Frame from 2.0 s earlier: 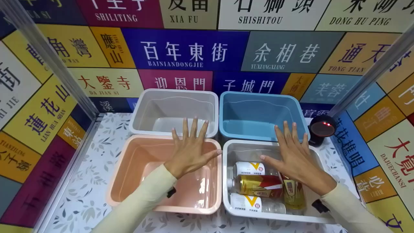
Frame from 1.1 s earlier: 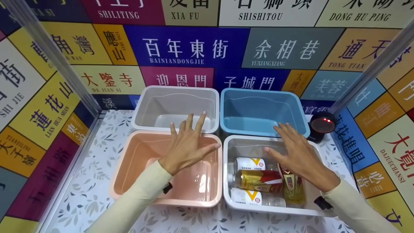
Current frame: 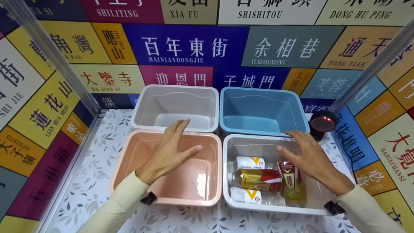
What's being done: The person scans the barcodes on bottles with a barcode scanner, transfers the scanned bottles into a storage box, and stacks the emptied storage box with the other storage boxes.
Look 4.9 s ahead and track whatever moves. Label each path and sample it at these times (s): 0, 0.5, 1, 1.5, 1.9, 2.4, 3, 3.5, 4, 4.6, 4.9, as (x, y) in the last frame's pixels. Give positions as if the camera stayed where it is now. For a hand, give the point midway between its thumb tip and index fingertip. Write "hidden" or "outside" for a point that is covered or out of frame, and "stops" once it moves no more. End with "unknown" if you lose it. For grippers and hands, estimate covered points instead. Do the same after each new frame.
left hand: (199, 129) (192, 138) (183, 142) (171, 147) (161, 152) (149, 158) (145, 165) (137, 167) (134, 170) (131, 172) (131, 173)
right hand: (285, 138) (290, 139) (293, 141) (295, 145) (295, 148) (294, 150) (295, 153) (295, 155) (293, 157) stops

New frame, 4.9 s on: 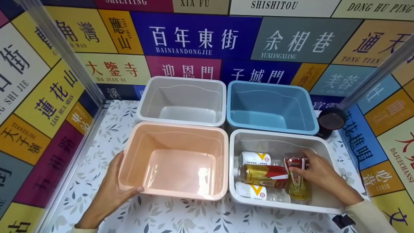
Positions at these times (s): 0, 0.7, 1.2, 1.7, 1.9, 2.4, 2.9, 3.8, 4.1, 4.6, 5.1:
yellow drink bottle with red and gold label: (298, 179) (298, 179) (299, 179) (300, 178) (300, 178) (301, 178) (303, 180) (309, 186) (307, 186) (307, 185) (314, 184)
right hand: (298, 156) (300, 158) (300, 158) (301, 157) (301, 157) (300, 160) (301, 165) (310, 182) (312, 180) (312, 182) (321, 177)

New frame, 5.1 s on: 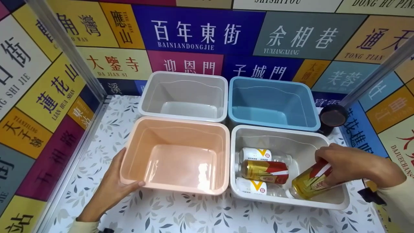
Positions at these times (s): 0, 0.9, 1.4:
yellow drink bottle with red and gold label: (315, 179) (309, 155) (313, 137)
right hand: (322, 173) (319, 148) (327, 134)

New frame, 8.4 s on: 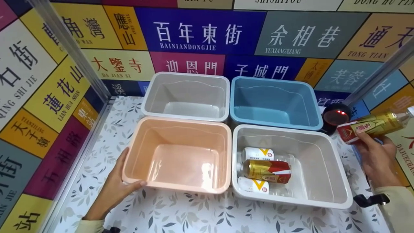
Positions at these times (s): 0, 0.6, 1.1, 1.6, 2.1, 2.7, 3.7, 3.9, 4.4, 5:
yellow drink bottle with red and gold label: (373, 126) (373, 120) (366, 116) (363, 113) (355, 110) (346, 108) (331, 109) (328, 109) (323, 110) (317, 110)
right hand: (369, 126) (366, 124) (367, 122) (367, 119) (362, 117) (356, 114) (341, 112) (339, 111) (334, 112) (329, 111)

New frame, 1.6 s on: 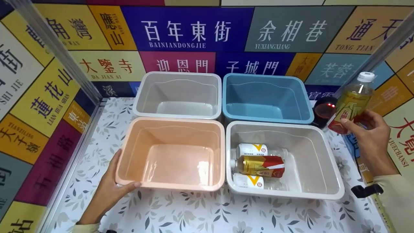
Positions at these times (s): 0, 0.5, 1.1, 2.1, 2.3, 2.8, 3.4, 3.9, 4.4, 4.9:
yellow drink bottle with red and gold label: (351, 105) (344, 102) (335, 101) (320, 102) (318, 102) (314, 103) (308, 103) (303, 104) (299, 103) (296, 102)
right hand: (356, 111) (350, 109) (344, 106) (331, 104) (329, 104) (324, 105) (319, 105) (313, 104) (310, 103) (308, 101)

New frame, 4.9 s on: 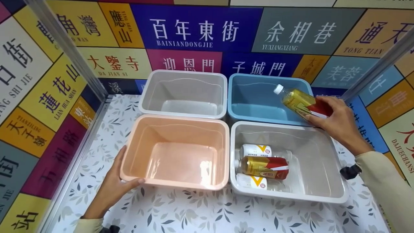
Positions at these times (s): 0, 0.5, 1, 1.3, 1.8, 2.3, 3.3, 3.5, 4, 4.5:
yellow drink bottle with red and gold label: (302, 104) (299, 104) (296, 102) (295, 102) (292, 102) (290, 103) (284, 105) stops
right hand: (314, 103) (312, 103) (309, 103) (307, 102) (304, 102) (301, 102) (295, 104) stops

